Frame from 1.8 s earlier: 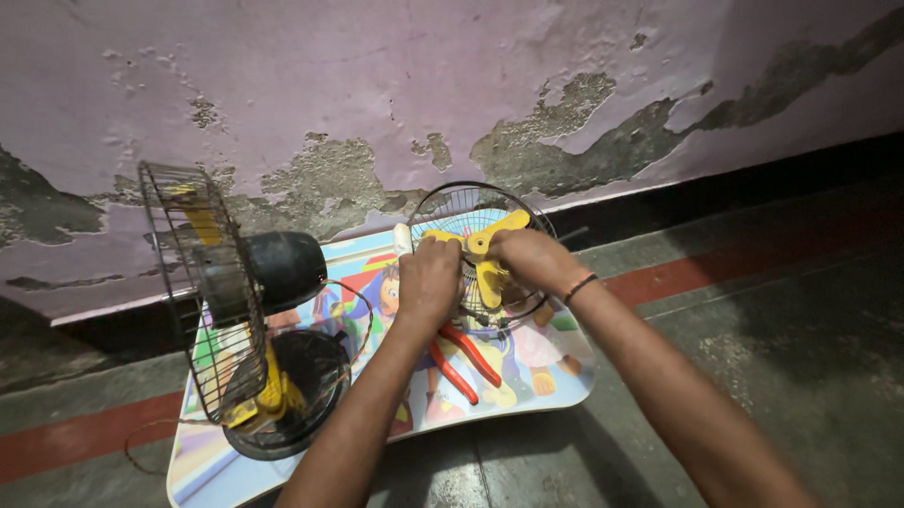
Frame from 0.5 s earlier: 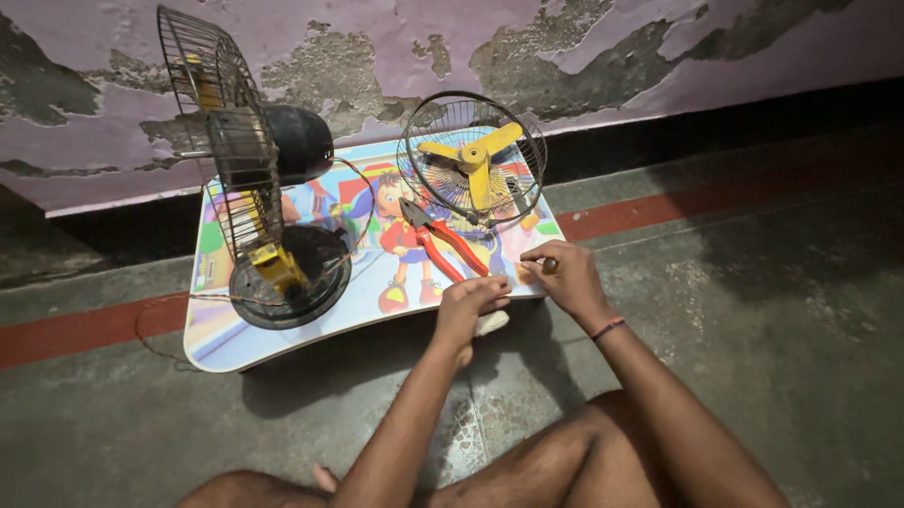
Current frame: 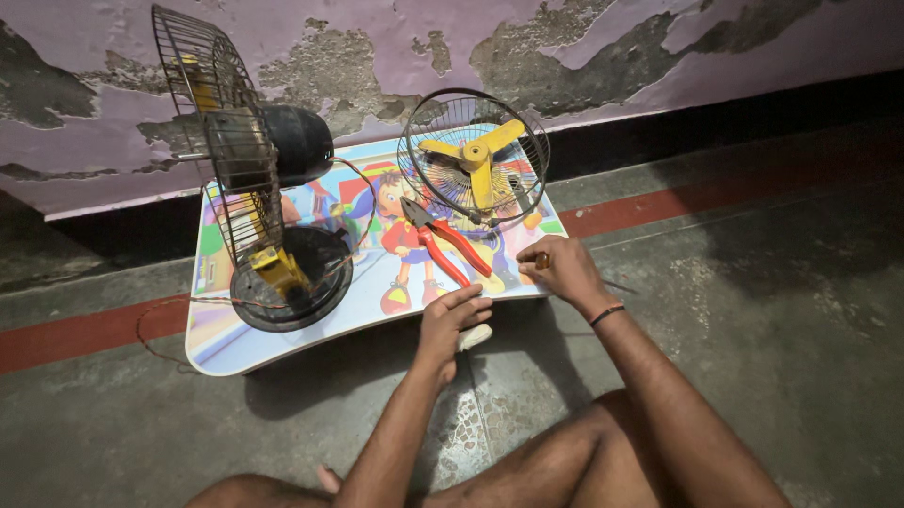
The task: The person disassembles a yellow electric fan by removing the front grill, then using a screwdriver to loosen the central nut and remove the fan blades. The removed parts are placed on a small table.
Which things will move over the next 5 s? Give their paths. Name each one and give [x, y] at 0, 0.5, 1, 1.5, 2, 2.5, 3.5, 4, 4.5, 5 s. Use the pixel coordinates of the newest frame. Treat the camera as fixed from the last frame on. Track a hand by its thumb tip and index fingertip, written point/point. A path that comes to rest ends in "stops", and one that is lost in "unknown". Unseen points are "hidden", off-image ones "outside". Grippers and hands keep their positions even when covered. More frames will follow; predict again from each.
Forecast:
screwdriver with amber handle: [545, 261] [544, 256] [552, 262] [448, 334] [379, 231] [279, 218] [344, 175] [391, 191] [402, 191] [416, 201]
left hand: [474, 302]/[480, 289] [472, 305]/[477, 291] [467, 309]/[473, 297] [398, 285]/[444, 286] [233, 315]/[223, 293] [285, 327]/[255, 299] [173, 204]/[134, 187] [155, 183]/[154, 169] [152, 221]/[118, 206] [161, 231]/[113, 222]
right hand: [522, 268]/[522, 255] [523, 271]/[526, 252] [532, 261]/[531, 247] [426, 267]/[407, 286] [317, 236]/[342, 183] [218, 248]/[283, 154] [317, 210]/[317, 115] [329, 191]/[309, 101] [329, 148]/[313, 86] [337, 136]/[328, 87]

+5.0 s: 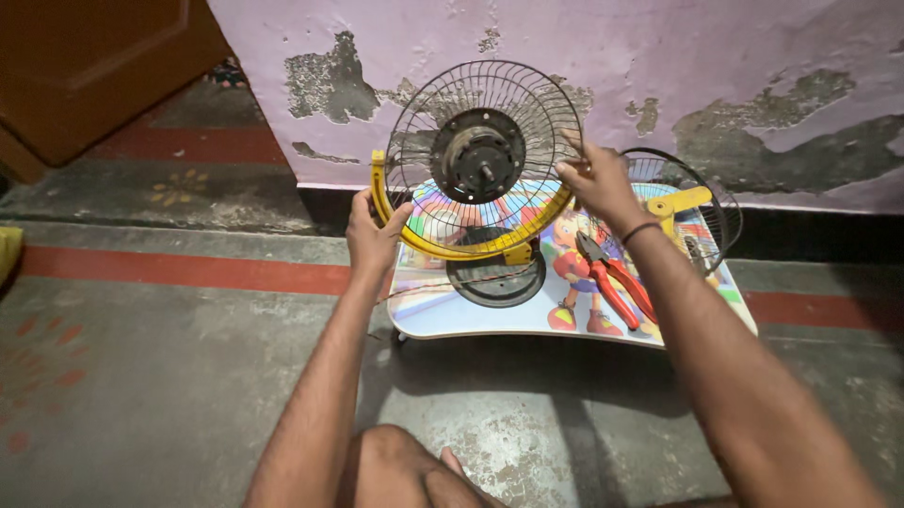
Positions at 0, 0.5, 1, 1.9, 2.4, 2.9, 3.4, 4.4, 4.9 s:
screwdriver with amber handle: [607, 233] [574, 211] [601, 302] [597, 306] [555, 271] [535, 308] [491, 280] [505, 288] [503, 289]
twisted power cord: [403, 292] [403, 292] [403, 292] [403, 292] [403, 292] [403, 292] [417, 288] [541, 362] [534, 379]
left hand: [410, 207]/[379, 193] [435, 244]/[387, 198] [434, 241]/[390, 211] [432, 241]/[391, 214] [482, 312]/[476, 301] [479, 326]/[472, 316] [407, 286]/[397, 265] [542, 382]/[538, 367] [406, 108]/[382, 81]
right hand: [558, 166]/[564, 127] [543, 215]/[584, 158] [541, 217]/[576, 167] [543, 211]/[579, 171] [644, 220]/[617, 227] [583, 268]/[574, 272] [524, 296]/[518, 286] [518, 298]/[526, 280] [531, 299]/[527, 275]

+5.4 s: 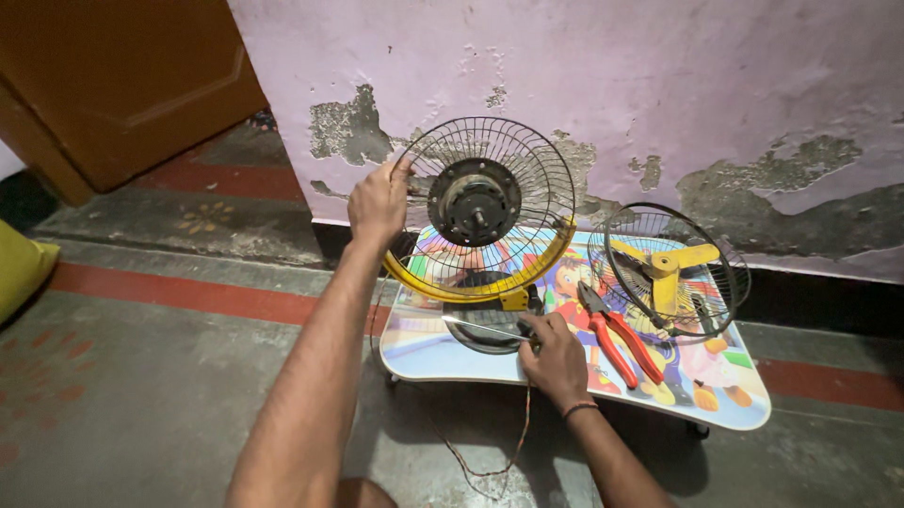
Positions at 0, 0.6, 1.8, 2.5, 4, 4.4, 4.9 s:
screwdriver with amber handle: [497, 332] [592, 229] [578, 281] [537, 248] [493, 234] stops
left hand: [405, 158]/[403, 167] [406, 159]/[407, 174] [465, 240]/[482, 244] [498, 212]/[528, 225] [472, 201]/[471, 187] [474, 200]/[466, 191] [473, 199]/[463, 190]
right hand: [525, 342]/[524, 317] [565, 217]/[590, 187] [564, 296]/[551, 255] [565, 285]/[584, 262] [506, 259]/[511, 226] [491, 267]/[497, 232] [495, 265]/[502, 227]

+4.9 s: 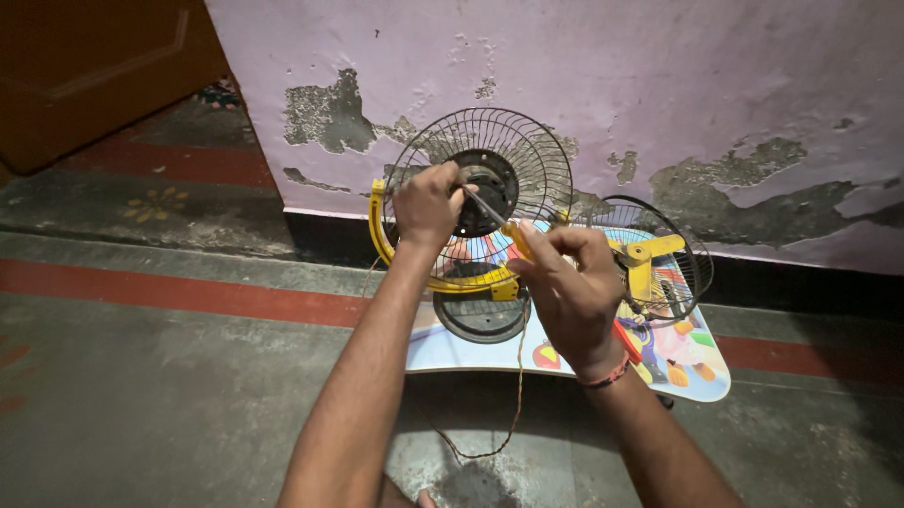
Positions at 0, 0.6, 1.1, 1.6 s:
right hand: [513, 256]/[527, 221] [534, 242]/[545, 211] [531, 243]/[542, 220] [534, 251]/[544, 227]

